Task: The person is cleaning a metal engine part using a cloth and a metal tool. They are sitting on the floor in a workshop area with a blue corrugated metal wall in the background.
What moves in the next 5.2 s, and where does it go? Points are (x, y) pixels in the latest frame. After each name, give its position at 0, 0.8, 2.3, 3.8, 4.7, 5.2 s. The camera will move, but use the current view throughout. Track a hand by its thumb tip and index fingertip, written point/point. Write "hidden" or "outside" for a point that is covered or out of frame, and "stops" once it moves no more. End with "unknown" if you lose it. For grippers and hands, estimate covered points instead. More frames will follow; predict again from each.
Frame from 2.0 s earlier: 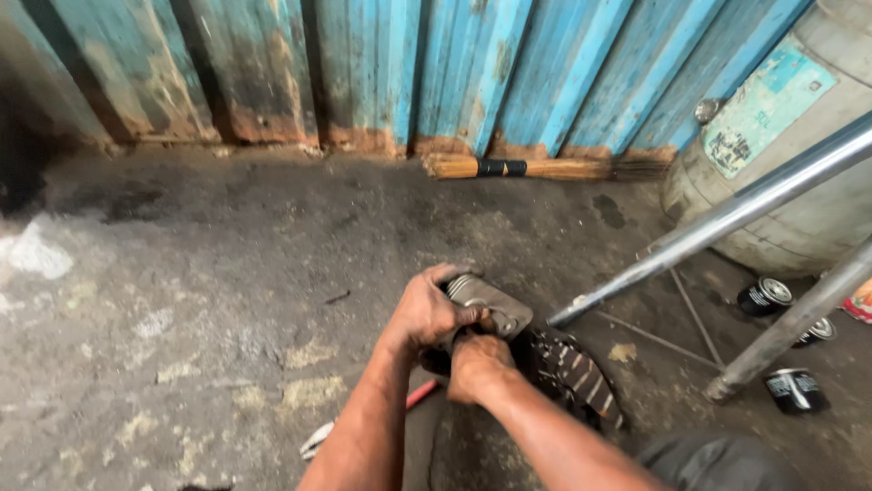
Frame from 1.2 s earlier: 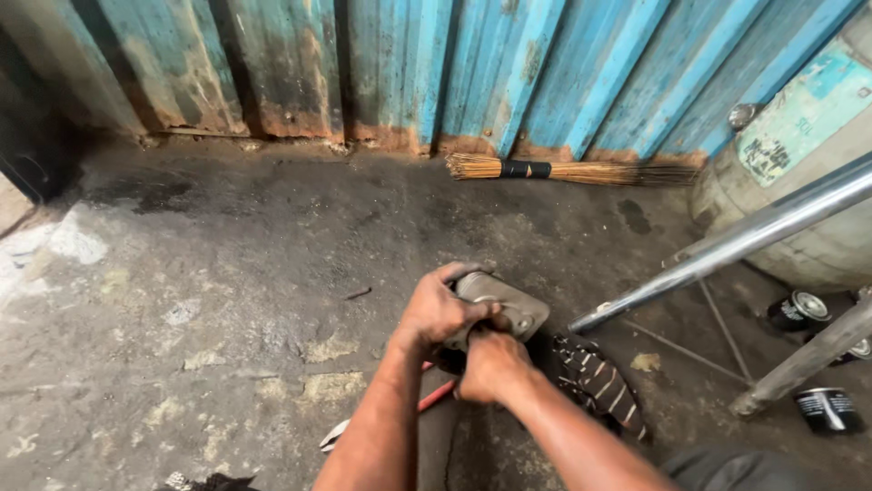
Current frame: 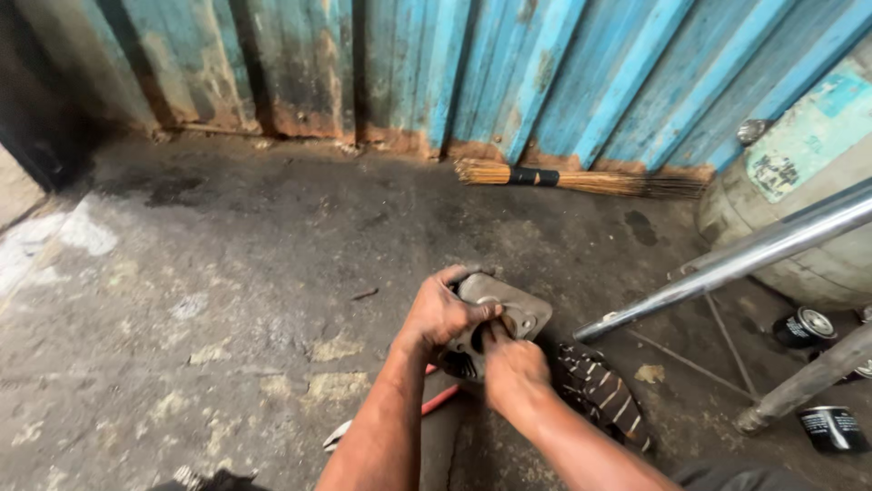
left hand: (499, 311)/(488, 277) (515, 326)/(501, 285) (499, 323)/(495, 285) (503, 330)/(500, 287) (503, 334)/(499, 293) (507, 328)/(506, 287)
right hand: (501, 385)/(490, 328) (512, 371)/(507, 339) (455, 406)/(481, 344) (485, 409)/(483, 346) (464, 415)/(478, 351) (509, 422)/(501, 353)

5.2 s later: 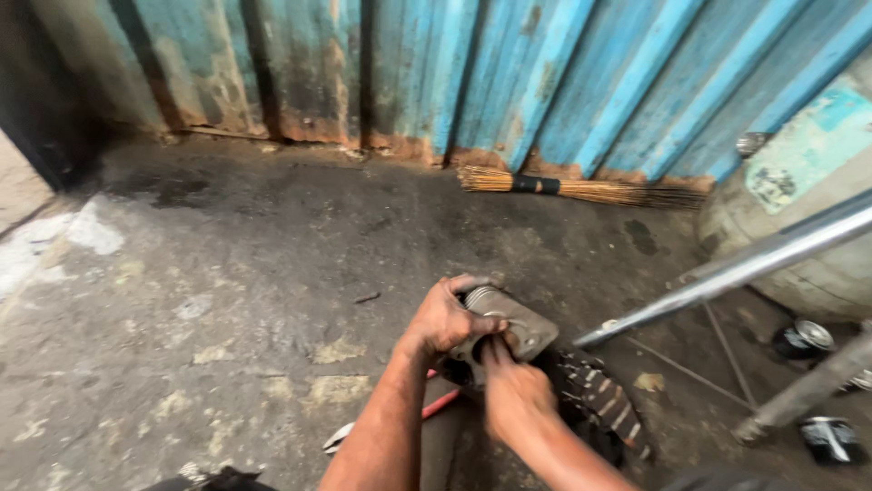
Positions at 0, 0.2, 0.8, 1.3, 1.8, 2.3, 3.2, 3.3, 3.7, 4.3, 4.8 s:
finned metal engine cylinder block: (507, 327) (514, 325) (512, 334) (517, 333) (512, 327) (514, 326) (513, 335) (519, 333) (514, 334) (517, 328) (543, 346)
left hand: (505, 328)/(505, 288) (513, 333)/(512, 289) (510, 331)/(508, 290) (515, 328)/(514, 290) (510, 327)/(508, 289) (513, 326)/(508, 287) (514, 328)/(511, 289) (511, 327)/(507, 287) (509, 321)/(504, 284) (522, 326)/(520, 290) (532, 332)/(531, 297)
right hand: (507, 422)/(499, 353) (503, 408)/(495, 330) (509, 442)/(505, 353) (530, 454)/(519, 354) (502, 407)/(499, 354) (506, 396)/(495, 326) (510, 396)/(504, 343) (510, 401)/(505, 348) (514, 420)/(506, 351) (514, 396)/(504, 341) (522, 390)/(513, 356)

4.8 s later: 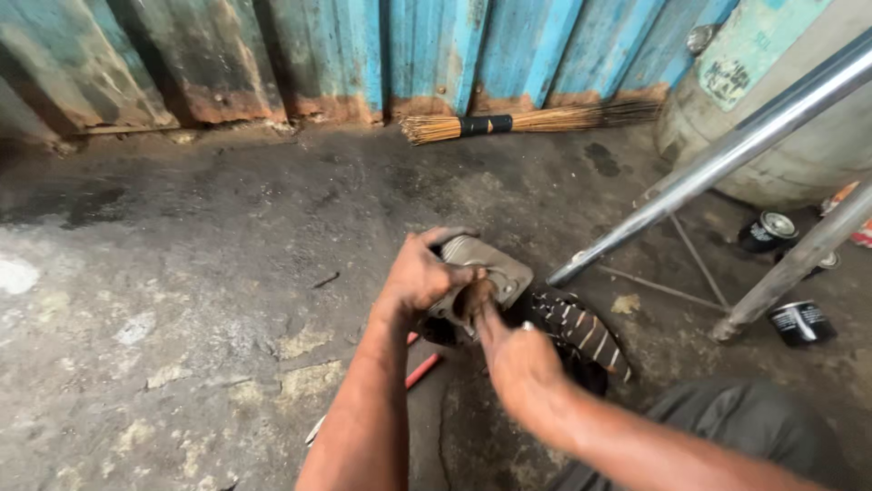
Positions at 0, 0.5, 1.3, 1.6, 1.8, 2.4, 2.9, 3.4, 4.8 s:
finned metal engine cylinder block: (480, 284) (472, 273) (480, 268) (454, 264) (449, 273) (455, 271) (457, 278) (454, 276) (443, 272)
left hand: (466, 273)/(462, 236) (478, 273)/(466, 231) (465, 280)/(441, 236) (440, 254)/(414, 233) (434, 254)/(412, 236) (446, 262)/(422, 242) (443, 260)/(422, 240) (443, 262)/(420, 245) (440, 262)/(411, 241)
right hand: (473, 331)/(460, 299) (475, 327)/(464, 298) (456, 335)/(469, 305) (454, 366)/(459, 284) (452, 377)/(452, 289) (460, 354)/(453, 290) (478, 391)/(469, 299) (486, 355)/(462, 293) (435, 375)/(436, 306)

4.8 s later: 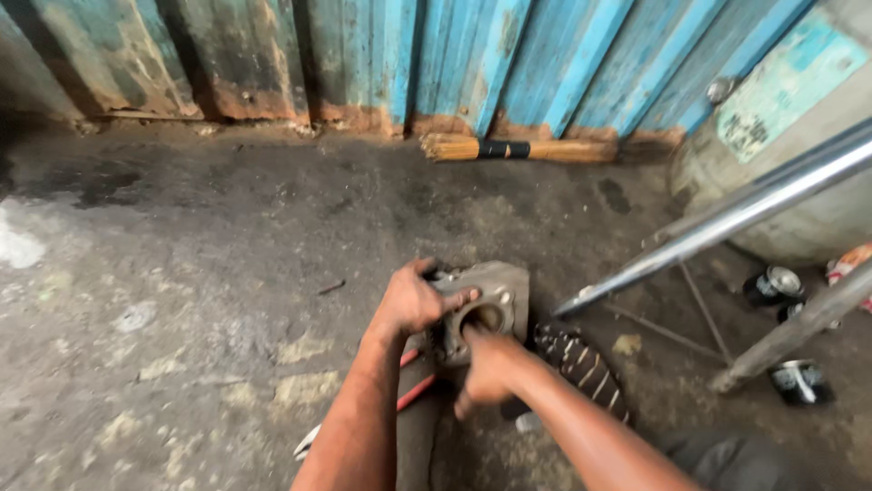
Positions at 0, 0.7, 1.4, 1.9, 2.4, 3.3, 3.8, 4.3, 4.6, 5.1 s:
finned metal engine cylinder block: (482, 308) (490, 308) (491, 311) (494, 313) (491, 315) (499, 312) (492, 313) (503, 311) (501, 304) (495, 320)
left hand: (482, 298)/(452, 272) (483, 299)/(444, 272) (485, 300)/(456, 276) (484, 303)/(460, 275) (487, 301)/(451, 275) (488, 299)/(457, 277) (489, 297)/(455, 275) (492, 297)/(462, 273) (499, 291)/(455, 268) (490, 304)/(446, 273)
right hand: (464, 413)/(469, 340) (487, 390)/(489, 362) (496, 383)/(492, 346) (490, 383)/(490, 357) (505, 422)/(493, 334) (490, 440)/(493, 327) (481, 411)/(489, 348) (472, 401)/(494, 350) (473, 406)/(492, 342) (488, 423)/(484, 344)

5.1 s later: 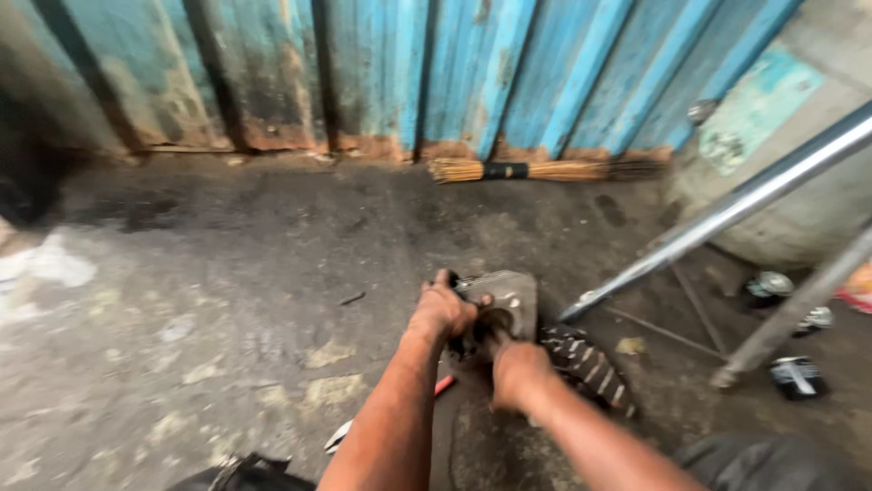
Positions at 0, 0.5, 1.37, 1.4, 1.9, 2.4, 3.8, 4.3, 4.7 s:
right hand: (495, 409)/(487, 336) (510, 375)/(493, 325) (519, 362)/(500, 326) (522, 368)/(504, 332) (524, 356)/(498, 312) (504, 376)/(501, 327) (494, 376)/(489, 324) (476, 361)/(483, 334) (470, 364)/(478, 329)

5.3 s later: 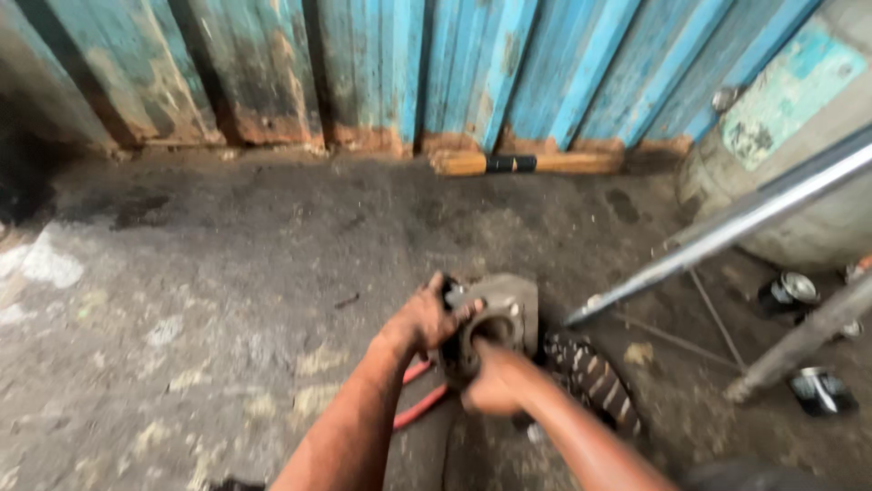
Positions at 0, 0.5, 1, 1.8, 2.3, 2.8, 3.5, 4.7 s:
dark striped cloth: (594, 382) (594, 382) (594, 382) (594, 382) (603, 371) (532, 357) (572, 369) (557, 382)
small curled piece of sandpaper: hidden hidden hidden (465, 401) (456, 448) stops
right hand: (480, 398)/(481, 357) (518, 428)/(504, 347) (523, 406)/(506, 338) (516, 470)/(525, 407) (621, 350)/(625, 345) (489, 403)/(490, 336) (599, 323)/(590, 331) (560, 331)/(568, 346)

